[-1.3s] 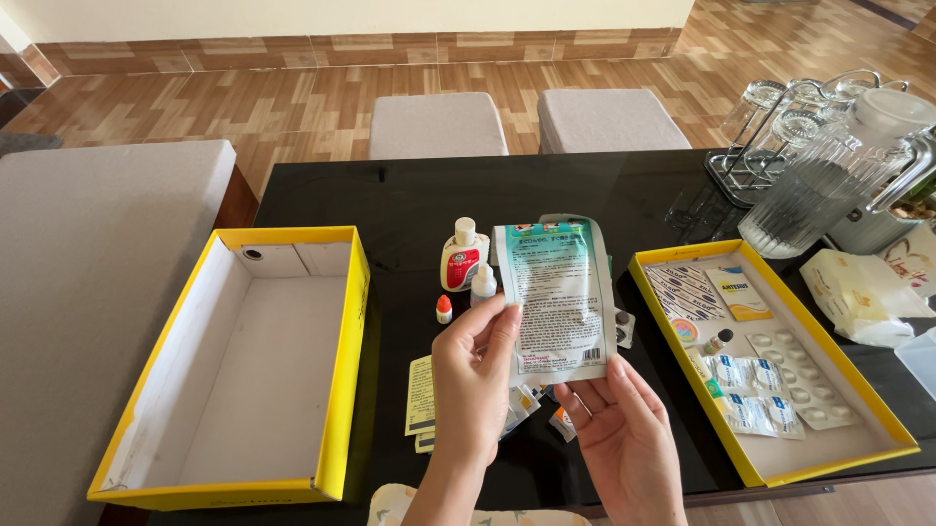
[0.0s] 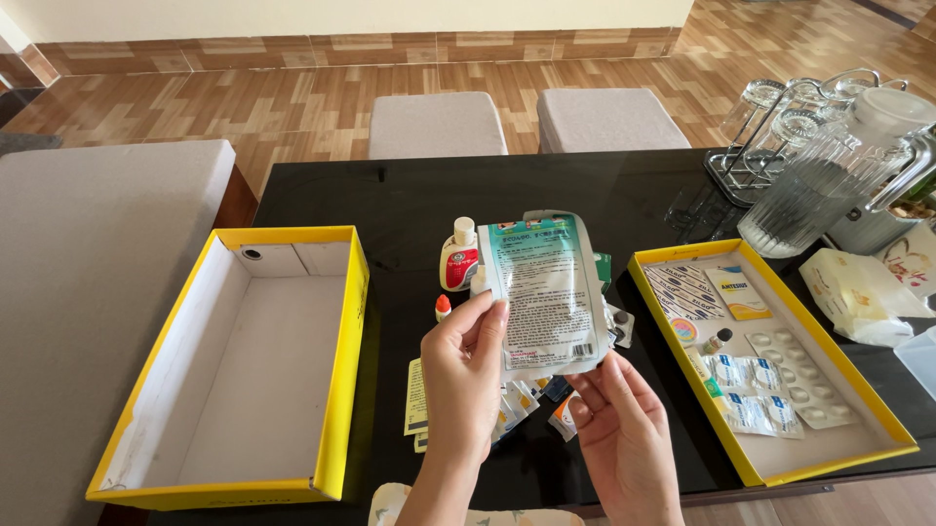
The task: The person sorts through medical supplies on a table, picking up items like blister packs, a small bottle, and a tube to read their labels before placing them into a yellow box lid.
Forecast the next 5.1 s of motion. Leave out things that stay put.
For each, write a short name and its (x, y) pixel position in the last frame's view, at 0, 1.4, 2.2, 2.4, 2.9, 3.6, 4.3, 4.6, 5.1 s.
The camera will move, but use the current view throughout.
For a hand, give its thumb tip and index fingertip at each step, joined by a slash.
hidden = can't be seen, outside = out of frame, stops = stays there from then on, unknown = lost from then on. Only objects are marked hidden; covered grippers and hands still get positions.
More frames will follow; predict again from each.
teal and white printed pouch: (544, 297) (539, 301) (713, 298) (791, 296) (727, 288) (692, 279) stops
left hand: (503, 309)/(509, 297) (498, 308)/(506, 302) (540, 331)/(543, 319) (537, 329)/(542, 322) (537, 327)/(543, 321) (528, 321)/(535, 318) (525, 319)/(532, 314) stops
right hand: (615, 364)/(592, 344) (593, 368)/(587, 341) (701, 359)/(695, 342) (780, 352)/(775, 353) (773, 304)/(772, 293) (754, 295)/(728, 276) (695, 272)/(691, 266) (550, 319)/(579, 320) (601, 302)/(602, 302)

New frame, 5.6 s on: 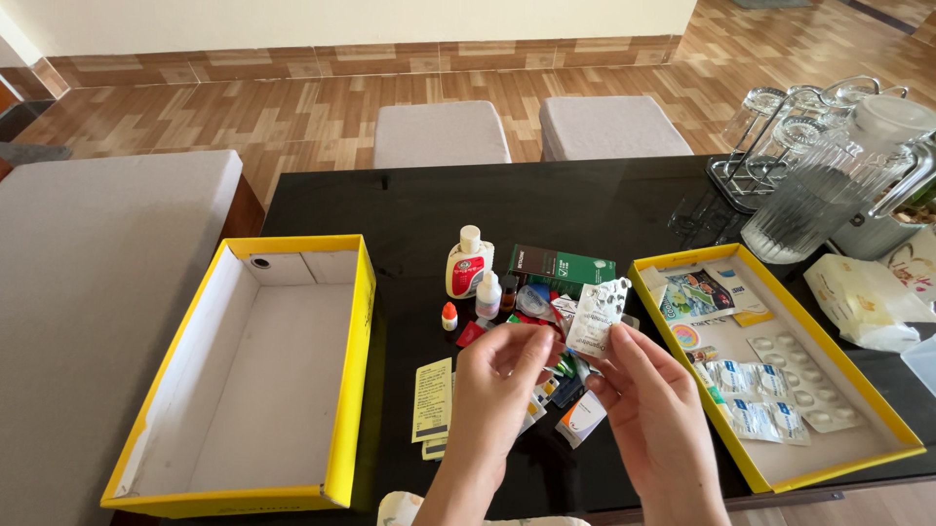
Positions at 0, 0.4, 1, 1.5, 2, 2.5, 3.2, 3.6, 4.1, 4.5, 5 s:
silver blister pack of small white pills: (597, 317) (584, 321) (585, 337) (562, 355) (561, 370) (566, 352) (570, 351) (571, 352) (571, 351) (575, 349) (579, 331)
left hand: (546, 333)/(554, 340) (539, 331)/(553, 342) (538, 333)/(541, 348) (534, 319)/(540, 338) (547, 323)/(547, 342) (541, 335)/(550, 312) (546, 334)/(557, 315) (548, 336)/(561, 317) (548, 336)/(560, 317) (548, 337)/(560, 316) (548, 336)/(544, 335)
right hand: (627, 336)/(607, 322) (606, 348)/(590, 339) (619, 358)/(608, 350) (578, 391)/(559, 398) (547, 417)/(530, 419) (550, 394)/(530, 397) (549, 392)/(530, 396) (549, 393)/(528, 393) (551, 394)/(530, 392) (554, 392)/(536, 396) (604, 365)/(584, 360)

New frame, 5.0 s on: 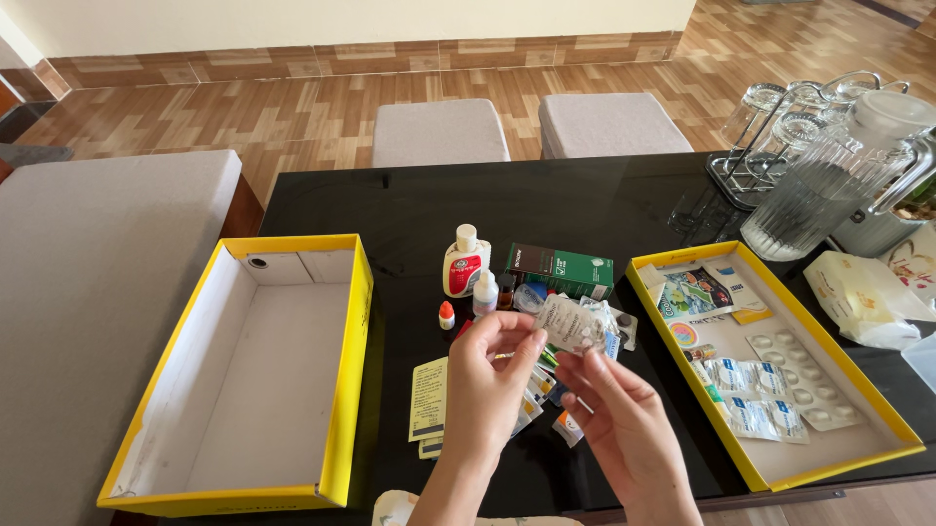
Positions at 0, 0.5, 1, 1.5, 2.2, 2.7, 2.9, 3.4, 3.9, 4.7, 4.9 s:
silver blister pack of small white pills: (570, 326) (588, 330) (591, 348) (585, 337) (557, 316) (563, 317) (572, 321) (702, 310) (731, 329) stops
white Zilgo adhesive bandage strip: (587, 332) (587, 332) (587, 332) (587, 332) (587, 332) (587, 332) (587, 332) (587, 332) (587, 332) (587, 332) (561, 315)
left hand: (542, 331)/(538, 331) (561, 356)/(561, 364) (567, 362)/(571, 361) (558, 344)/(564, 341) (535, 327)/(540, 325) (540, 330)/(545, 328) (548, 333)/(550, 332) (535, 330)/(544, 329) (517, 321)/(527, 321) stops
right hand: (599, 360)/(579, 355) (619, 341)/(619, 319) (622, 346)/(630, 316) (638, 339)/(626, 306) (581, 367)/(573, 350) (585, 365)/(577, 348) (599, 360)/(584, 343) (726, 330)/(729, 319) (734, 351)/(739, 348) (571, 327)/(584, 328) (576, 326)/(580, 325)

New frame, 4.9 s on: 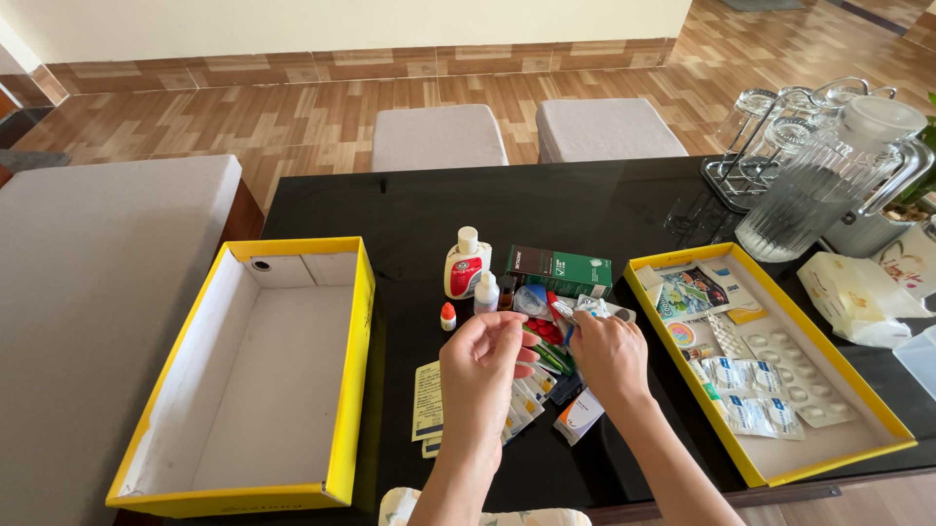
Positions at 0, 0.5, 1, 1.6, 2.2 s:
white Zilgo adhesive bandage strip: (572, 314) (573, 321) hidden hidden (658, 277)
left hand: (515, 324)/(526, 322) (529, 328)/(537, 329) (547, 334)/(542, 347) (556, 344)/(550, 355) (544, 329)/(547, 330)
right hand: (577, 329)/(580, 328) (593, 330)/(592, 309) (577, 343)/(565, 327) (584, 334)/(569, 322) (658, 282)/(656, 274)

